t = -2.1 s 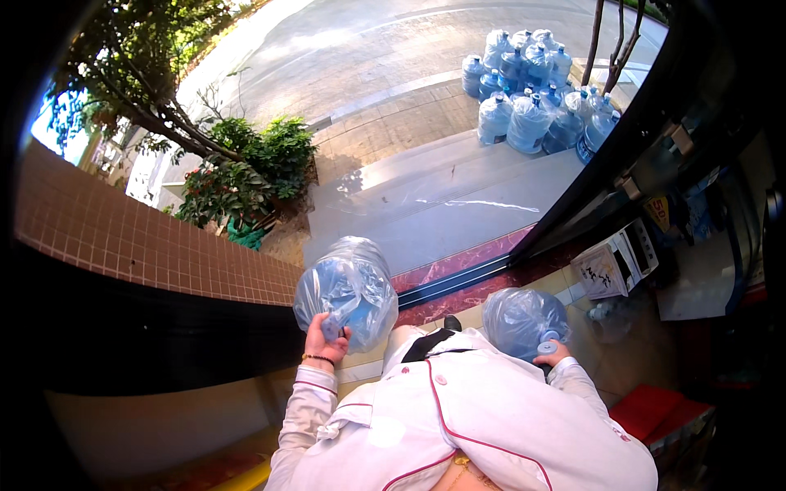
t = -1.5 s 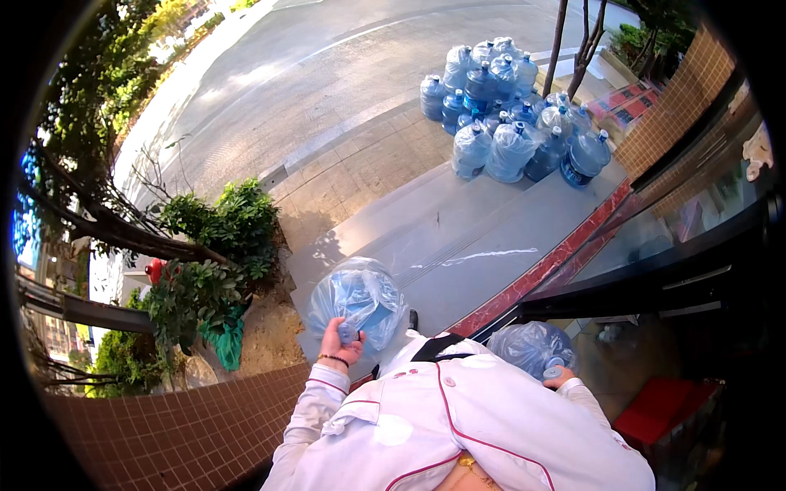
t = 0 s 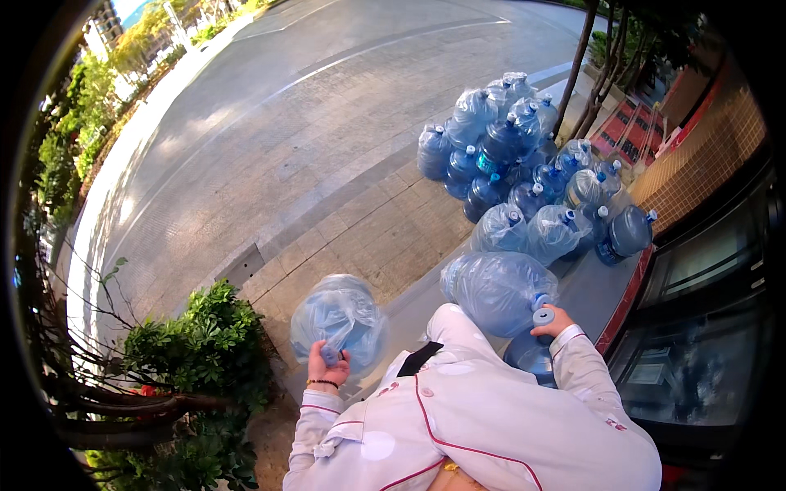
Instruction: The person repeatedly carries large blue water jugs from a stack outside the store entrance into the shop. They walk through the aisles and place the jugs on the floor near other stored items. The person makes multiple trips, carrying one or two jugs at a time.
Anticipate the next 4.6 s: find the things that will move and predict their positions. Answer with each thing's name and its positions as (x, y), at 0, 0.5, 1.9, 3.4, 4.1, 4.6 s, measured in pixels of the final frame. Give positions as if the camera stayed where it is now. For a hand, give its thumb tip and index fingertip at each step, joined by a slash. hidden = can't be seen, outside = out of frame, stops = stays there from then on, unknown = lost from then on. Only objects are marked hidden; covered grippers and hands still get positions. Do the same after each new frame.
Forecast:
plastic-wrapped blue water jug: (336, 323) (315, 271) (316, 128) (392, 70) (454, 86) (471, 96)
plastic-wrapped blue water jug: (497, 292) (443, 238) (404, 171) (411, 118) (441, 112) (455, 111)
unwrapped blue water jug: (529, 357) (482, 277) (412, 181) (391, 120) (423, 112) (435, 106)
left hand: (321, 340)/(333, 344) (300, 279)/(309, 283) (302, 130)/(304, 136) (388, 71)/(386, 74) (450, 88)/(447, 89) (467, 100)/(474, 99)
right hand: (533, 336)/(539, 312) (470, 262)/(475, 245) (396, 173)/(406, 172) (394, 114)/(403, 118) (429, 105)/(438, 112) (440, 101)/(449, 108)

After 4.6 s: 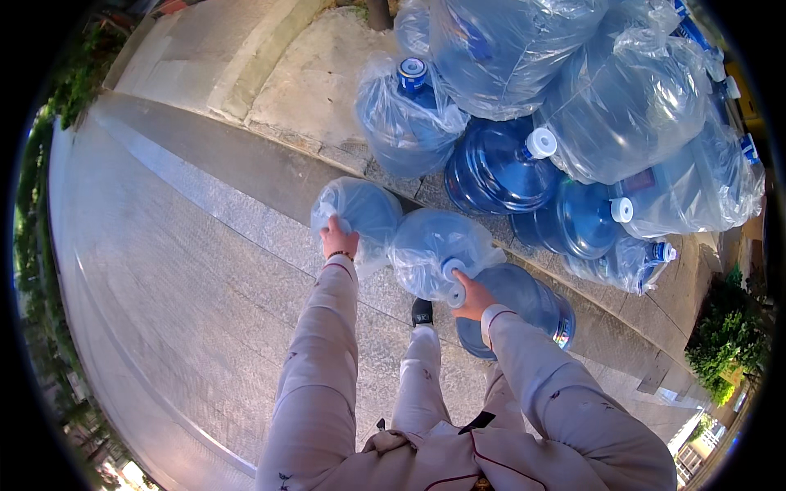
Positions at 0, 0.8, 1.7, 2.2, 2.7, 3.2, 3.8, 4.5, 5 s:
unwrapped blue water jug: (516, 313) (519, 325) (658, 429) (730, 366) hidden hidden hidden hidden hidden
left hand: (358, 233)/(333, 216) (475, 341)/(469, 305) (641, 408)/(655, 379) (705, 348)/(700, 331) (745, 278)/(740, 265) unknown
right hand: (454, 311)/(456, 273) (497, 351)/(505, 323) (662, 421)/(671, 412) (728, 368)/(732, 357) unknown

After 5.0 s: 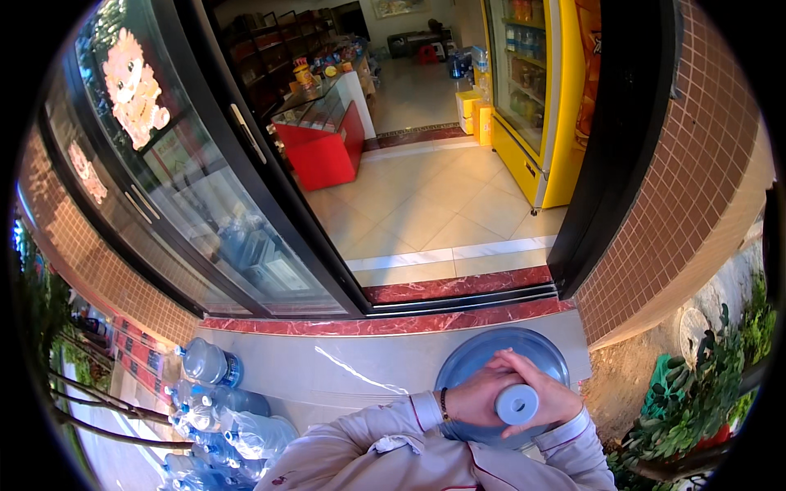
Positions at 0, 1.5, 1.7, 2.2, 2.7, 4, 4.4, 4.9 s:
unwrapped blue water jug: (504, 384) (459, 103) (451, 81) (429, 70) (426, 56) (418, 44) (414, 43) (412, 39)
left hand: (513, 424)/(536, 383) (445, 114)/(443, 130) (435, 95)/(431, 109) (419, 82)/(416, 94) (416, 66)/(414, 73) (412, 50)/(408, 55) (409, 50)/(405, 55) (409, 44)/(406, 48)
right hand: (503, 438)/(502, 361) (448, 93)/(456, 87) (445, 74)/(445, 59) (422, 63)/(420, 58) (422, 50)/(417, 45) (414, 40)/(415, 38) (408, 39)/(407, 38) (409, 37)/(408, 34)

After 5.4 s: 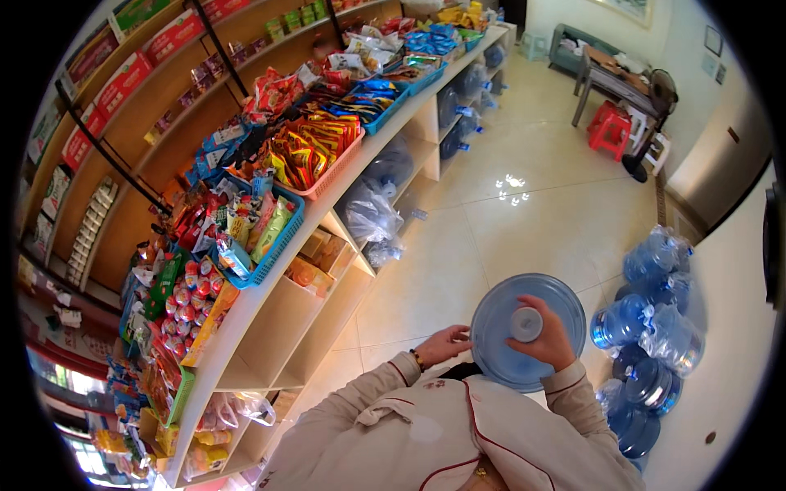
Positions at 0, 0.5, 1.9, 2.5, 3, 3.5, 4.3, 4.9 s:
unwrapped blue water jug: (527, 331) (485, 200) (453, 182) (466, 184) (513, 160) (538, 181) (444, 270) (319, 448)
unwrapped blue water jug: (388, 167) (388, 167) (416, 151) (417, 153) (443, 142) (492, 198) (403, 345) outside
plastic-wrapped blue water jug: (367, 215) (367, 215) (367, 215) (374, 212) (382, 187) (450, 278) (519, 444) outside
left hand: (472, 343)/(469, 330) (413, 214)/(404, 214) (413, 237)/(409, 235) (383, 237)/(391, 234) (398, 231)/(401, 233) (441, 320)/(445, 323) (529, 465)/(534, 464) outside
right hand: (510, 340)/(521, 298) (471, 216)/(457, 194) (444, 185)/(445, 172) (461, 188)/(458, 176) (499, 161)/(490, 149) (523, 198)/(508, 192) (444, 303)/(417, 307) (335, 476)/(324, 482)

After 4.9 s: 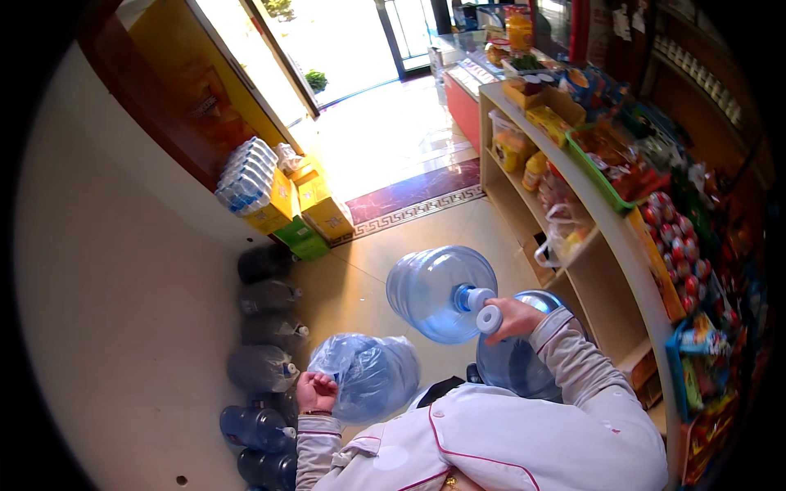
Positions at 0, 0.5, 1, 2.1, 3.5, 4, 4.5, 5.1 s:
unwrapped blue water jug: (526, 347) (449, 190) (415, 115) (380, 51) (355, 31) (355, 27) (355, 25) (365, 30)
unwrapped blue water jug: (442, 292) (375, 176) (366, 117) (357, 58) (344, 30) (347, 26) (355, 23) (362, 28)
plastic-wrapped blue water jug: (364, 376) (321, 230) (315, 135) (318, 68) (328, 33) (325, 30) (326, 33) (336, 34)
left hand: (312, 371)/(313, 378) (299, 242)/(300, 248) (306, 139)/(304, 143) (313, 70)/(311, 72) (324, 33)/(322, 34) (320, 31)/(319, 32) (323, 33)/(323, 33) (330, 35)/(329, 35)
right hand: (488, 343)/(483, 319) (420, 192)/(418, 177) (399, 117)/(399, 111) (371, 54)/(374, 53) (348, 31)/(352, 31) (351, 26)/(355, 26) (355, 23)/(359, 23) (364, 28)/(368, 28)

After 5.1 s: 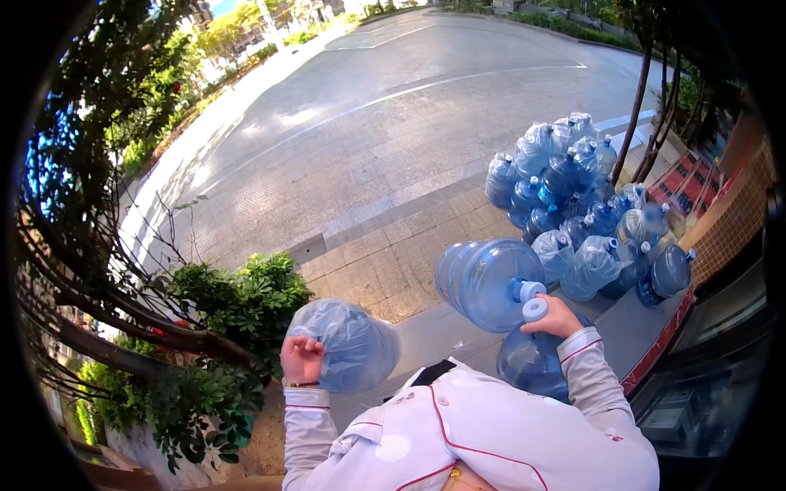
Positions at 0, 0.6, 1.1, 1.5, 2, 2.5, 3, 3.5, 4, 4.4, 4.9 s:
unwrapped blue water jug: (540, 358) (484, 274) (460, 230) (454, 194) (438, 159) (441, 152) (452, 140) (453, 132) (458, 137) (467, 143) (471, 144)
unwrapped blue water jug: (490, 284) (448, 220) (436, 192) (433, 165) (429, 138) (439, 132) (459, 123) (469, 124) (481, 136) (491, 150) (497, 153)
plastic-wrapped blue water jug: (344, 346) (348, 248) (338, 224) (345, 195) (365, 140) (391, 117) (428, 105) (461, 97) (492, 119) (510, 147) (512, 148)
left hand: (299, 334)/(298, 340) (314, 238)/(313, 242) (312, 212)/(311, 215) (322, 181)/(321, 184) (350, 135)/(349, 136) (381, 109)/(382, 110) (420, 95)/(422, 96) (460, 97)/(458, 96) (488, 118)/(487, 118) (501, 143)/(503, 144) (507, 144)/(510, 146)
right hand: (526, 330)/(531, 305) (473, 248)/(481, 235) (448, 211)/(455, 205) (438, 184)/(445, 179) (431, 150)/(439, 148) (438, 142)/(445, 142) (450, 132)/(457, 133) (456, 127)/(464, 131) (463, 130)/(469, 138) (477, 140)/(482, 149) (484, 142)/(490, 152)

